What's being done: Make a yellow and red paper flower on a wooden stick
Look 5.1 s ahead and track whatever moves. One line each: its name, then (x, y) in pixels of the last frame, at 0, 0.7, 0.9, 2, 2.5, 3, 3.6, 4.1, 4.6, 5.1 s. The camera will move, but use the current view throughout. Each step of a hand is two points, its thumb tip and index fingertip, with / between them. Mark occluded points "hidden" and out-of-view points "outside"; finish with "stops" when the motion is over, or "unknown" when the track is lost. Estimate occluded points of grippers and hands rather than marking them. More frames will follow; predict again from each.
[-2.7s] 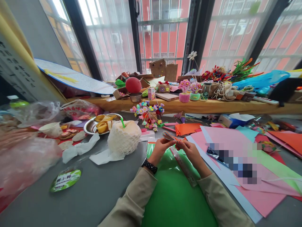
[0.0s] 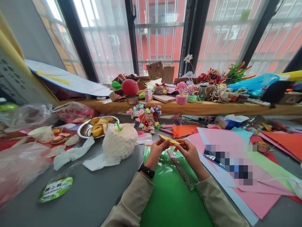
folded yellow and red paper: (171, 141) (168, 143) (168, 142) (169, 144) (172, 147) (174, 146) (175, 147) (174, 148) (173, 151) (171, 151)
left hand: (169, 141)/(170, 140) (171, 143)/(171, 141) (172, 143)/(172, 142) (175, 145)/(175, 145) (177, 148)/(178, 147) (175, 147)/(175, 143) (177, 148)/(175, 147) (177, 148)/(173, 147) (175, 150)/(172, 149) (172, 147)/(169, 147)
right hand: (176, 145)/(176, 142) (175, 147)/(174, 144) (175, 146)/(174, 144) (178, 143)/(176, 143) (180, 142)/(179, 144) (178, 145)/(178, 144) (177, 146)/(176, 144) (176, 146)/(176, 145) (179, 148)/(179, 146) (249, 174)/(241, 164)

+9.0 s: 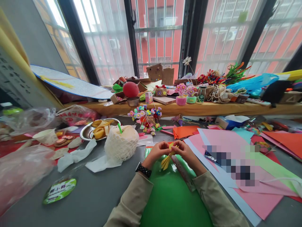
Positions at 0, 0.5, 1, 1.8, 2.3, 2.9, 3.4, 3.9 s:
folded yellow and red paper: (170, 153) (170, 151) (171, 153) (173, 146) (172, 146) (171, 152) (172, 155) (173, 157)

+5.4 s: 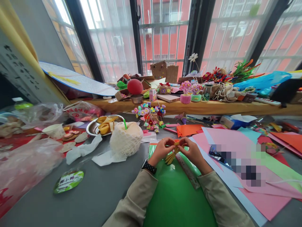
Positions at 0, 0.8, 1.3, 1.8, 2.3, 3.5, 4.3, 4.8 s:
folded yellow and red paper: (175, 151) (174, 148) (176, 145) (176, 145) (176, 144) (177, 144) (177, 145) (174, 148)

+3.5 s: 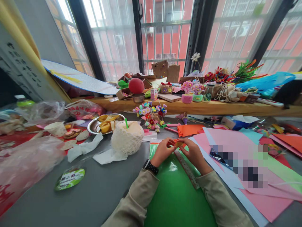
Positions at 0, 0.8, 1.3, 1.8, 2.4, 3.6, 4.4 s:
left hand: (176, 147)/(176, 144) (178, 146)/(176, 145) (177, 146)/(176, 146) (177, 146)/(176, 142) (176, 144)/(175, 144) (174, 144)/(176, 138) (176, 144)/(175, 135)
right hand: (180, 146)/(177, 143) (180, 146)/(177, 142) (180, 146)/(177, 143) (181, 144)/(180, 141) (181, 143)/(182, 147) (180, 143)/(178, 142) (181, 142)/(179, 141)

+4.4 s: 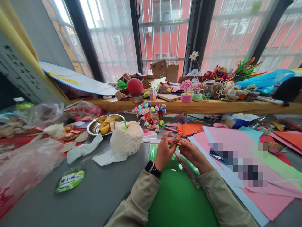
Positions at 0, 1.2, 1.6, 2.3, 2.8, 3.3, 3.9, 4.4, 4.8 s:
left hand: (176, 144)/(174, 135) (175, 144)/(176, 144) (172, 145)/(175, 144) (177, 145)/(178, 146) (176, 143)/(177, 146) (179, 146)/(180, 142) (177, 149)/(180, 142) (177, 150)/(180, 141) (177, 147)/(179, 140)
right hand: (181, 142)/(178, 141) (179, 141)/(178, 146) (179, 140)/(177, 146) (180, 140)/(182, 147) (179, 143)/(179, 139) (180, 146)/(174, 143) stops

